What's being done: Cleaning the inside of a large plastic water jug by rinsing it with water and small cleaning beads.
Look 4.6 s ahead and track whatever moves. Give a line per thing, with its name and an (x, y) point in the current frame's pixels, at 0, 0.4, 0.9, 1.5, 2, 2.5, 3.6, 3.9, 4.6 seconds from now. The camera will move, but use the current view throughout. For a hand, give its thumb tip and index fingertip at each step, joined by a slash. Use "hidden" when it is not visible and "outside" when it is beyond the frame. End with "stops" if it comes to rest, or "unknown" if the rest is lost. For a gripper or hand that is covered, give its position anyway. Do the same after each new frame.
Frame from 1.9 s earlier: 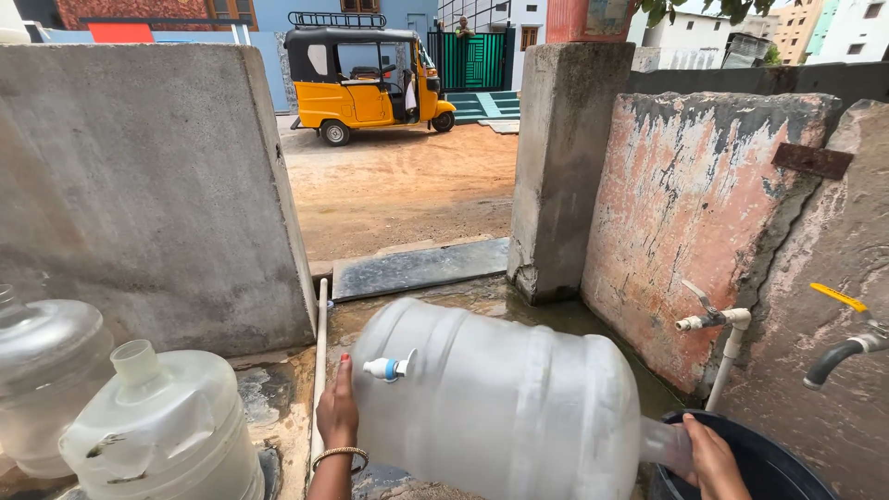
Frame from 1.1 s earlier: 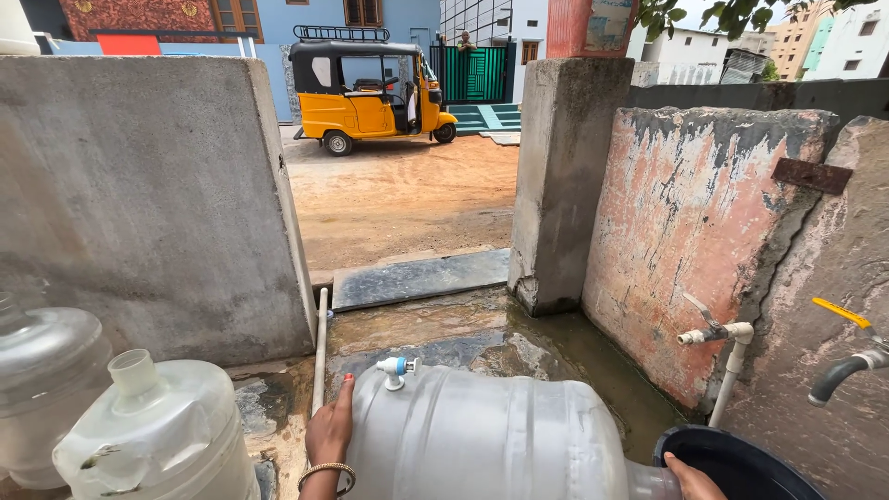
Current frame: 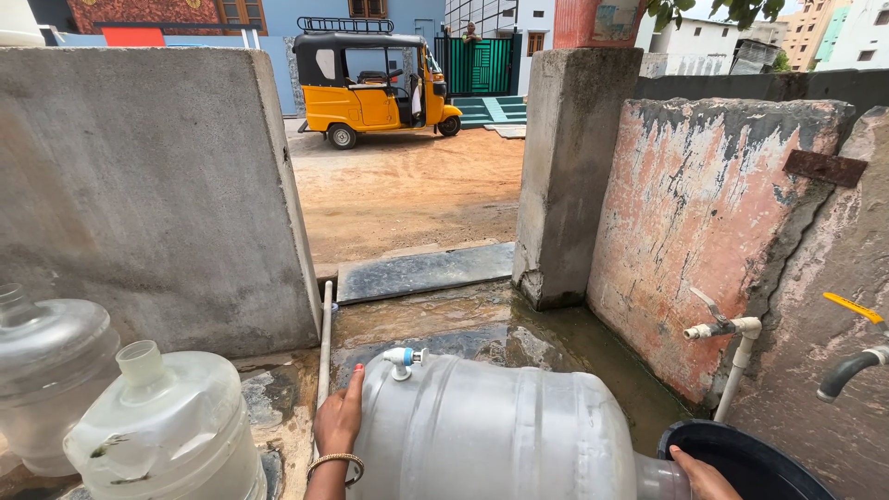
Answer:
large plastic water jug with blue and white spigot: (496, 437) (495, 438) (497, 435) (502, 431) (493, 446) (482, 448) (489, 456) (491, 448) (482, 434)
left hand: (359, 368)/(359, 403) (359, 369)/(360, 409) (360, 366)/(364, 411) (361, 365)/(365, 409) (363, 377)/(353, 413) (367, 399)/(342, 430) (382, 398)/(353, 423) (379, 389)/(350, 413) (376, 382)/(344, 396)
right hand: (674, 442)/(674, 457) (675, 444)/(674, 459) (682, 433)/(674, 454) (747, 425)/(686, 454) (741, 432)/(670, 456) (705, 436)/(686, 420) (694, 437)/(671, 442) (690, 428)/(670, 438) (663, 454)/(653, 438)

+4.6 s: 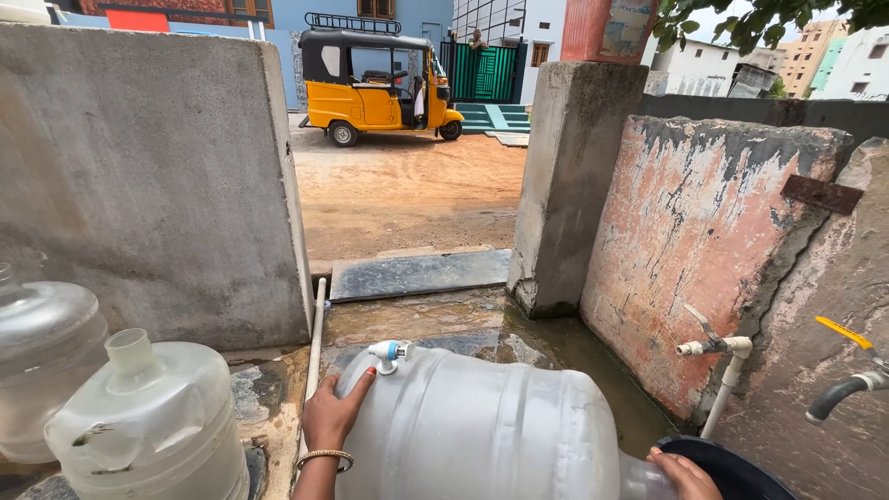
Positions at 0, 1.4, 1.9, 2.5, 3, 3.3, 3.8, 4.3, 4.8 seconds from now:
large plastic water jug with blue and white spigot: (478, 437) (483, 450) (507, 425) (453, 408) (517, 438) (497, 458) (502, 411) (501, 404) (492, 457)
left hand: (376, 379)/(342, 391) (386, 385)/(353, 400) (395, 372)/(363, 381) (337, 372)/(308, 371) (395, 375)/(370, 382) (361, 372)/(350, 398) (332, 356)/(354, 363) (326, 359)/(344, 371) (349, 373)/(347, 418)
right hand: (658, 468)/(648, 452) (705, 444)/(686, 448) (729, 438)/(720, 443) (675, 427)/(663, 431) (726, 441)/(720, 449) (690, 443)/(687, 458) (694, 433)/(686, 449) (707, 431)/(696, 427) (669, 438)/(668, 460)

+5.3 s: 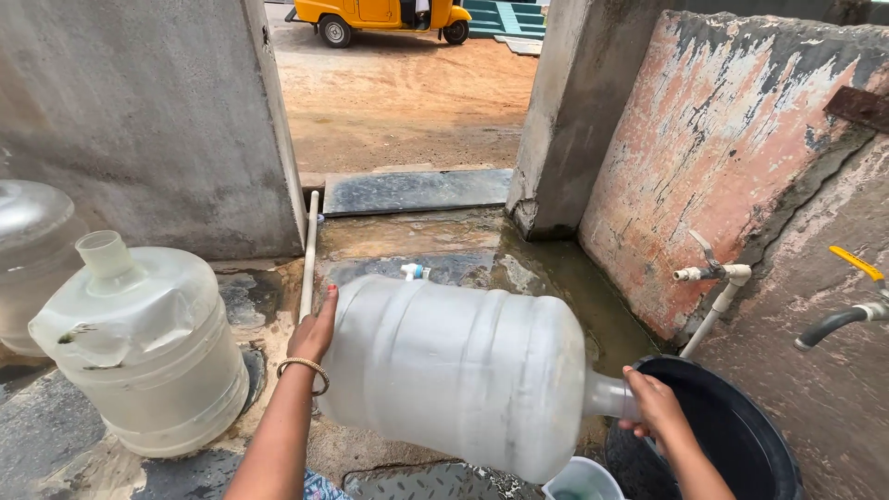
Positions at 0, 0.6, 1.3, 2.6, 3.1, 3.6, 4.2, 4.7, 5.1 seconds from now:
large plastic water jug with blue and white spigot: (456, 372) (472, 354) (488, 354) (542, 317) (517, 375) (492, 393) (476, 351) (501, 312) (480, 414)
left hand: (325, 289)/(323, 320) (306, 286)/(329, 294) (328, 287)/(343, 295) (324, 286)/(374, 293) (340, 297)/(369, 316) (348, 301)/(355, 312) (309, 291)/(334, 289) (276, 287)/(331, 300) (329, 303)/(335, 308)
right hand: (633, 369)/(626, 386) (650, 374)/(639, 390) (667, 366)/(655, 386) (759, 356)/(734, 352) (732, 365)/(713, 374) (674, 381)/(663, 399) (658, 363)/(641, 383) (712, 353)/(695, 350) (662, 378)/(649, 398)

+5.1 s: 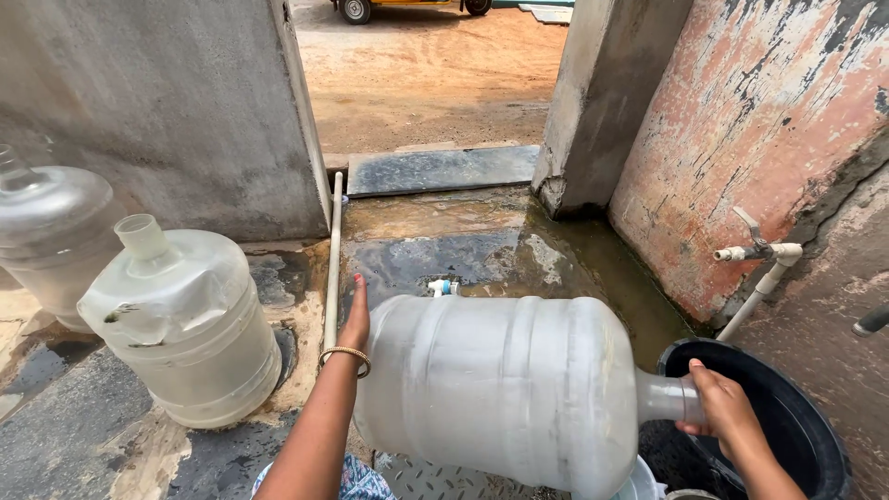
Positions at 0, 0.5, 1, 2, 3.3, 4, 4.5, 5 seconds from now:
large plastic water jug with blue and white spigot: (503, 389) (509, 321) (523, 316) (521, 379) (544, 366) (546, 351) (525, 350) (525, 355)
left hand: (352, 274)/(357, 279) (332, 255)/(370, 267) (347, 263)/(373, 279) (387, 285)/(374, 319) (396, 281)/(405, 305) (358, 272)/(402, 287) (394, 284)/(391, 321) (398, 289)/(387, 325)
right hand: (696, 359)/(680, 379) (715, 342)/(694, 352) (760, 340)/(735, 346) (757, 369)/(736, 383) (737, 362)/(727, 403) (747, 365)/(735, 386) (714, 344)/(710, 371) (702, 349)/(705, 373)

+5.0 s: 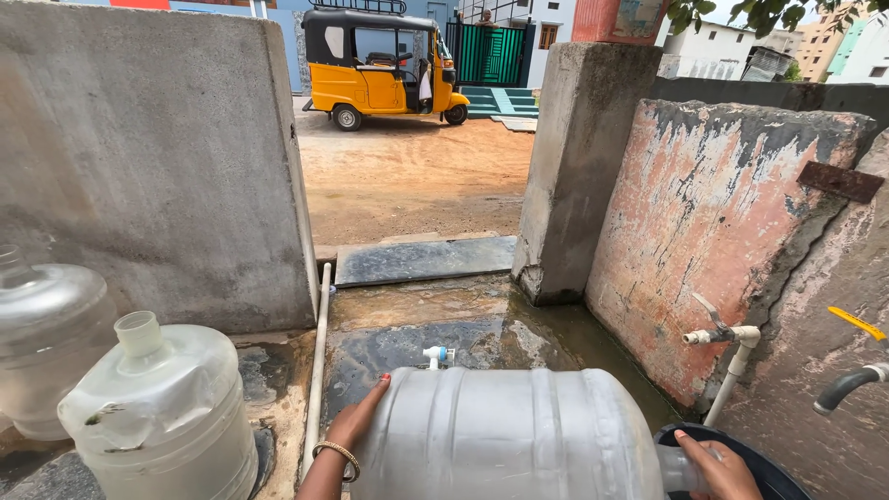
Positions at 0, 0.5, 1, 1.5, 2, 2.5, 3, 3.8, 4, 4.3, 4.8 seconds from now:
large plastic water jug with blue and white spigot: (511, 444) (506, 446) (517, 458) (496, 409) (491, 412) (496, 430) (506, 442) (515, 397) (500, 453) (468, 406) (487, 399)
left hand: (383, 380)/(370, 418) (379, 388)/(372, 420) (391, 420)/(374, 453) (339, 359)/(352, 394) (336, 362)/(355, 394) (350, 362)/(347, 410) (349, 386)/(359, 407) (375, 364)/(373, 355) (378, 378)/(363, 398) (316, 361)/(322, 384) (320, 359)/(334, 392)
right hand: (681, 430)/(690, 456) (702, 424)/(690, 441) (690, 427)/(693, 443) (690, 420)/(687, 423) (679, 430)/(679, 425) (675, 440)/(673, 426) (702, 429)/(696, 422) (730, 429)/(708, 436) (695, 438)/(686, 461) (682, 429)/(662, 441) (703, 436)/(682, 443)

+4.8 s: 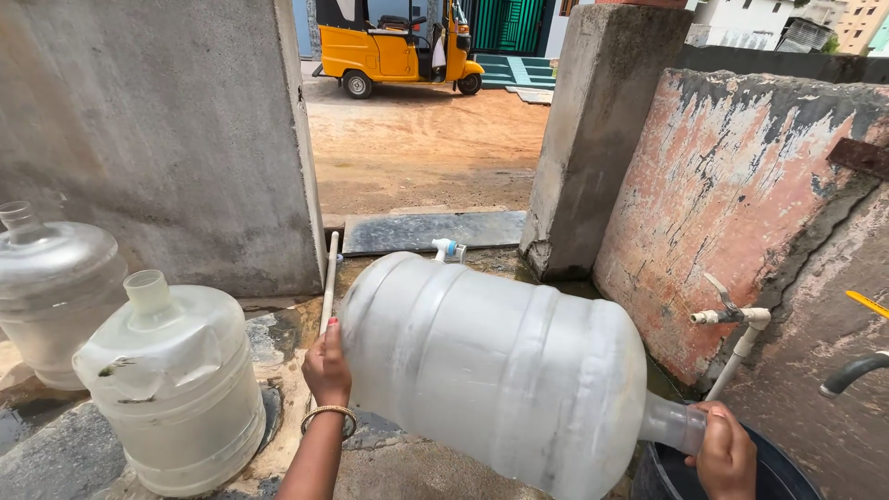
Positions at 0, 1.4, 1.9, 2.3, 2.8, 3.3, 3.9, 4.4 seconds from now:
large plastic water jug with blue and white spigot: (496, 371) (475, 464) (488, 416) (493, 346) (513, 354) (539, 386) (595, 433) (517, 416)
left hand: (332, 326)/(345, 358) (361, 346)/(343, 387) (350, 325)/(350, 362) (330, 326)/(344, 340) (339, 322)/(367, 327) (345, 319)/(392, 318) (367, 324)/(417, 335) (347, 314)/(385, 325)
right hand: (712, 414)/(689, 420) (654, 422)/(646, 440) (674, 417)/(665, 428) (707, 398)/(691, 411) (726, 406)/(710, 418) (754, 407)/(738, 421) (751, 445)/(745, 452) (722, 449)/(704, 468)

